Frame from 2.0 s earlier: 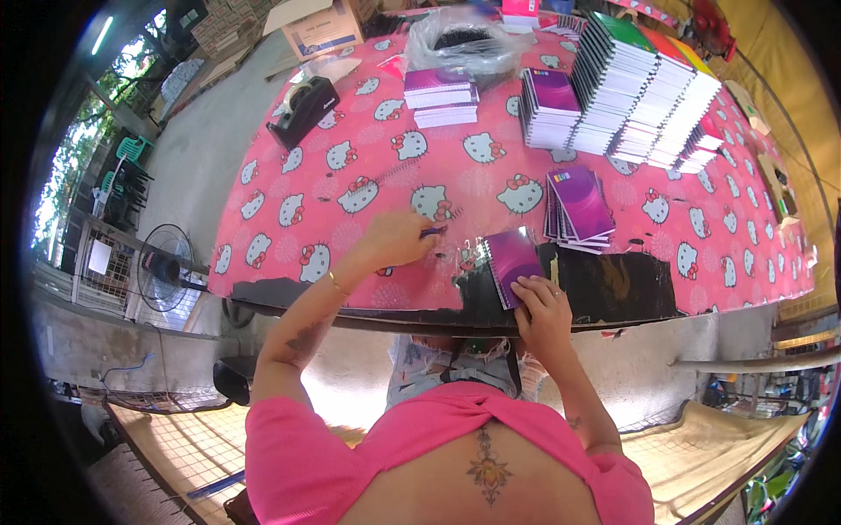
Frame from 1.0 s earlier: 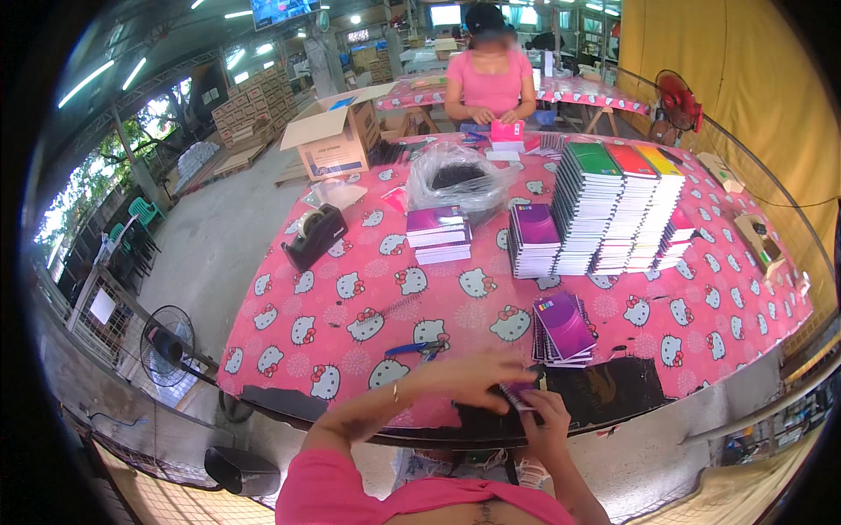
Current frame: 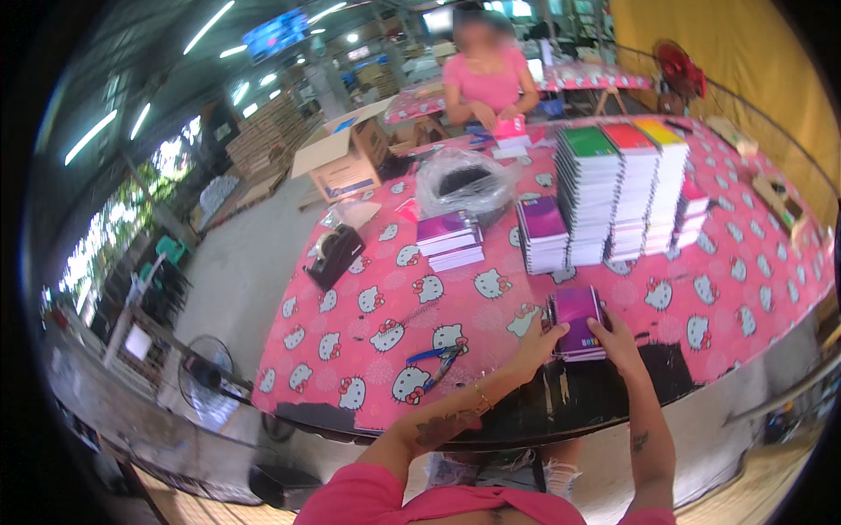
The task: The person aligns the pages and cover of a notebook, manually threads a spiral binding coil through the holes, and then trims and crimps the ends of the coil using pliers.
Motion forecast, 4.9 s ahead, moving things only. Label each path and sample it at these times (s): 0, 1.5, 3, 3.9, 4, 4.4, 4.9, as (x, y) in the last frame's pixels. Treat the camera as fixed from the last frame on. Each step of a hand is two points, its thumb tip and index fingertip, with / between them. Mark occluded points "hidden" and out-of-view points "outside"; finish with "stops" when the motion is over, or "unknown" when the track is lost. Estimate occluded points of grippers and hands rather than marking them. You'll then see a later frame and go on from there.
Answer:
purple notebook: (577, 319) (578, 399) (571, 402) (536, 193) (542, 195) (539, 197) (533, 196)
small stack of spiral-bound purple notebooks: (577, 329) (599, 379) (577, 383) (538, 210) (543, 212) (544, 214) (536, 212)
left hand: (565, 324)/(557, 310) (574, 413)/(579, 348) (553, 414)/(554, 359) (532, 195)/(528, 204) (536, 195)/(533, 205) (541, 199)/(545, 194) (389, 230)/(394, 239)
right hand: (594, 318)/(600, 309) (583, 414)/(628, 359) (562, 406)/(591, 365) (553, 342)/(557, 332) (554, 343)/(558, 334) (555, 342)/(558, 334) (514, 310)/(518, 298)

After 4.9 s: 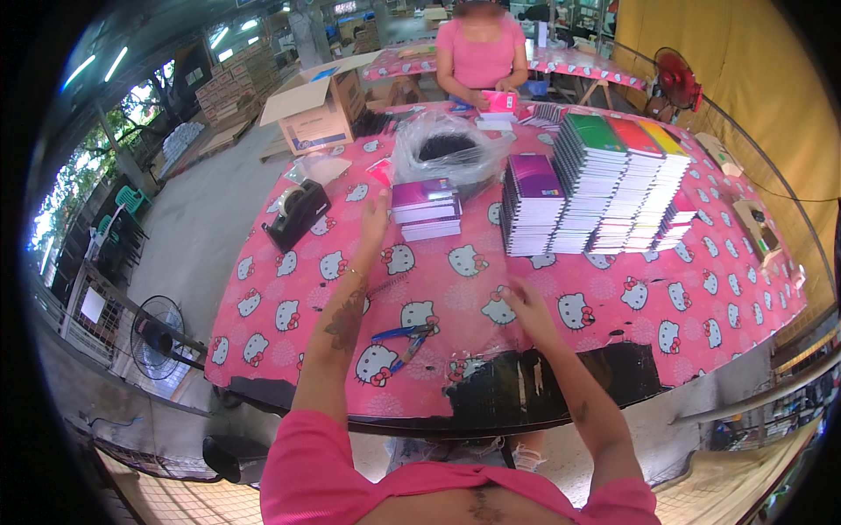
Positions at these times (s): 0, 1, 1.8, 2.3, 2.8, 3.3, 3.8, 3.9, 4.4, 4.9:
stack of unbound purple notebooks: (426, 209) (462, 255) stops
bundle of black spiral coils: (372, 123) (372, 123) (372, 123) (372, 123) (372, 123) (372, 123) (372, 123) (372, 123) (385, 126) (393, 128)
purple notebook: (422, 193) (459, 242) stops
left hand: (380, 192)/(382, 202) (422, 232)/(439, 235) (354, 350)/(337, 336) (360, 349)/(343, 336) (352, 350)/(337, 331) (406, 182)/(402, 161) (410, 148)/(405, 134) (415, 145)/(412, 133) (396, 135)/(389, 125) (413, 142)/(399, 131)
right hand: (504, 293)/(507, 280) (499, 250)/(502, 256) (618, 426)/(631, 410) (612, 445)/(632, 425) (599, 411)/(629, 383) (444, 346)/(461, 313) (441, 360)/(453, 334) (445, 363)/(453, 338) (438, 399)/(456, 372) (444, 396)/(458, 369)

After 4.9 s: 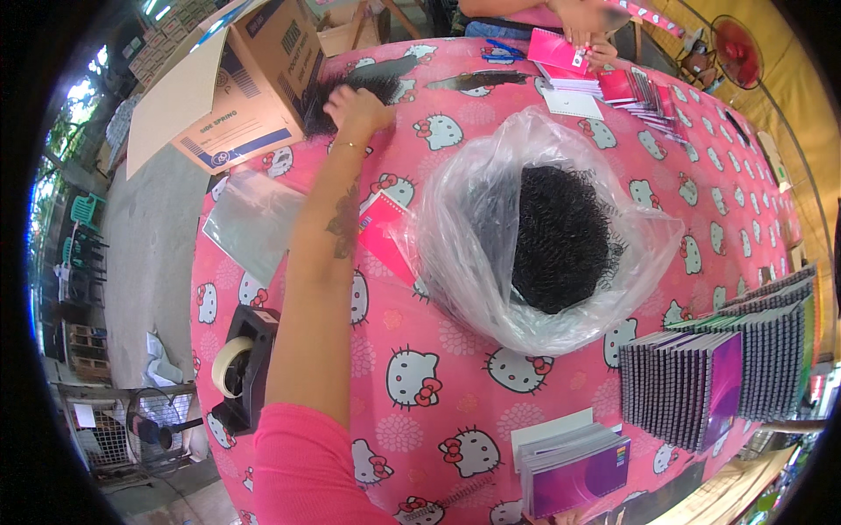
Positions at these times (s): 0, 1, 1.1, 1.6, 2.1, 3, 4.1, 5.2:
bundle of black spiral coils: (344, 100) (310, 214) (276, 354) outside outside outside outside outside
purple notebook: (581, 479) (581, 479) (581, 479) (581, 479) (581, 479) (581, 479) (577, 481) outside
left hand: (385, 110)/(353, 90) (359, 182)/(368, 179) (334, 262)/(351, 245) outside/(391, 510) outside outside (443, 509)/(406, 503) (416, 499)/(401, 496)
right hand: outside/(530, 511) (516, 519)/(530, 496) outside/(532, 496) outside/(531, 495) outside outside (582, 474)/(575, 472) (570, 522)/(568, 515)

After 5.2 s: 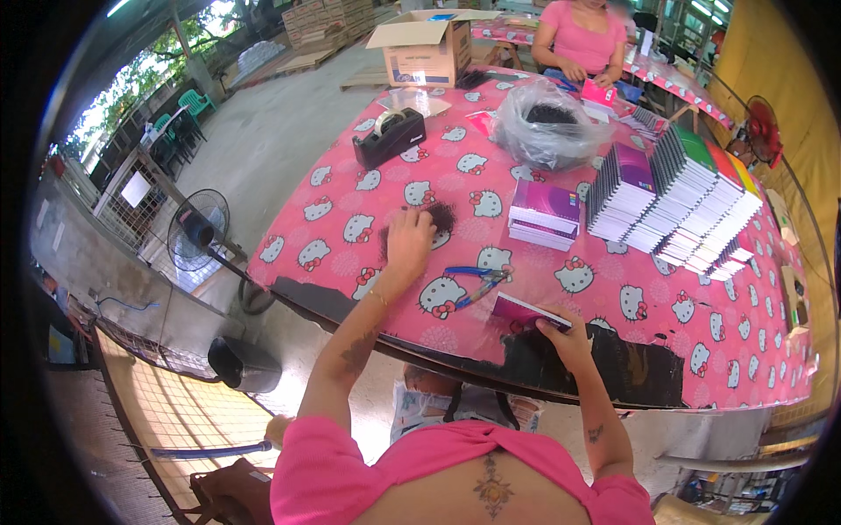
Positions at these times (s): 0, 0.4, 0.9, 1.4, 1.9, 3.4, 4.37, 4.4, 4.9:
blue-handled pliers: (478, 281) (478, 281) (478, 281) (391, 218) (338, 236) stops
purple notebook: (530, 315) (529, 319) (526, 322) (546, 334) (521, 324) (521, 317) (518, 322) (519, 322) (514, 327)
single black spiral coil: hidden hidden hidden hidden (471, 305) (477, 300) (496, 305) (497, 304) (508, 311)
left hand: (434, 230)/(427, 221) (436, 240)/(430, 223) (446, 251)/(439, 239) (407, 229)/(383, 219) (466, 300)/(471, 272) (475, 302)/(473, 297) (495, 321)/(502, 298) (496, 322)/(504, 297) (498, 313)/(492, 305)
right hand: (538, 325)/(537, 311) (534, 330)/(533, 311) (530, 332)/(530, 315) (551, 343)/(551, 326) (528, 334)/(527, 317) (527, 327)/(527, 311) (531, 330)/(530, 316) (531, 330)/(530, 316) (523, 332)/(524, 315)

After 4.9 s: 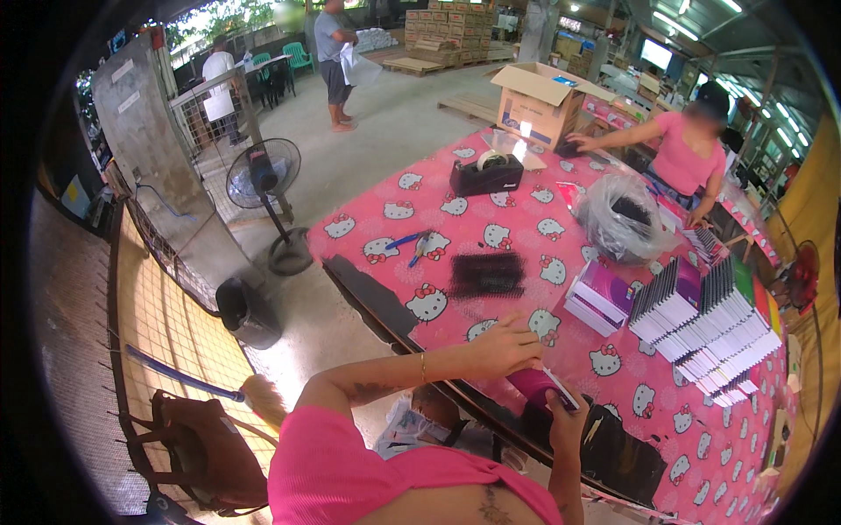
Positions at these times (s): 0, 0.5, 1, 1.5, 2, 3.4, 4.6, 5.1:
blue-handled pliers: (413, 244) (413, 244) (413, 244) (413, 244) (413, 244) (413, 244) (407, 240) (516, 344)
purple notebook: (543, 386) (557, 387) (552, 385) (551, 385) (539, 385) (546, 400) (551, 380) (561, 371)
single black spiral coil: (545, 370) (561, 361) (551, 373) (551, 377) (540, 379) (551, 393) (535, 382) (560, 367)
left hand: (536, 368)/(533, 360) (530, 399)/(550, 358) (547, 383)/(560, 330) (540, 387)/(553, 351) (534, 406)/(546, 355) (547, 394)/(549, 382) (408, 245)/(398, 228) (506, 338)/(513, 332)
right hand: (548, 393)/(553, 379) (565, 389)/(567, 378) (542, 388)/(544, 379) (543, 385)/(544, 374) (528, 388)/(529, 375) (562, 404)/(564, 396) (547, 412)/(549, 391) (565, 392)/(573, 379)

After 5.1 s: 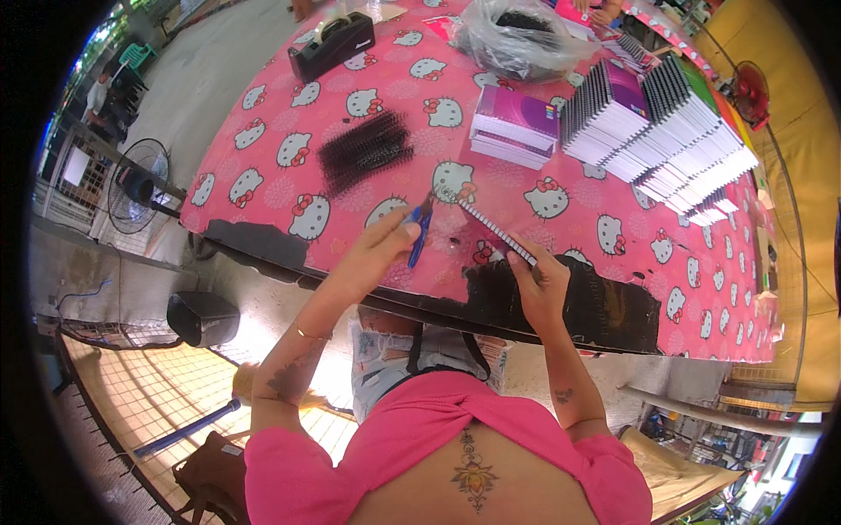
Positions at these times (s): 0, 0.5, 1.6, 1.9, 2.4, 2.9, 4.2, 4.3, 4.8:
blue-handled pliers: (419, 226) (411, 240) (424, 240) (426, 254) (428, 254) (423, 252) (276, 167) stops
purple notebook: (497, 234) (492, 241) (492, 247) (491, 246) (491, 245) (492, 246) (596, 221) stops
purple notebook: (518, 110) (518, 110) (518, 110) (518, 110) (518, 110) (518, 110) (523, 110) (537, 115) (520, 244)
single black spiral coil: (493, 228) (468, 245) (464, 247) (464, 249) (463, 248) (468, 255) (580, 215) stops
left hand: (407, 221)/(417, 207) (408, 227)/(418, 234) (445, 242)/(441, 238) (432, 233)/(437, 253) (434, 234)/(439, 255) (428, 235)/(428, 254) (503, 134)/(521, 119) (511, 137)/(533, 120) (401, 162)/(395, 140)
right hand: (511, 257)/(515, 239) (501, 285)/(488, 262) (492, 294)/(484, 269) (491, 293)/(483, 269) (488, 293)/(482, 270) (490, 294)/(483, 269) (579, 237)/(590, 213) (579, 243)/(591, 216) (531, 254)/(544, 235)

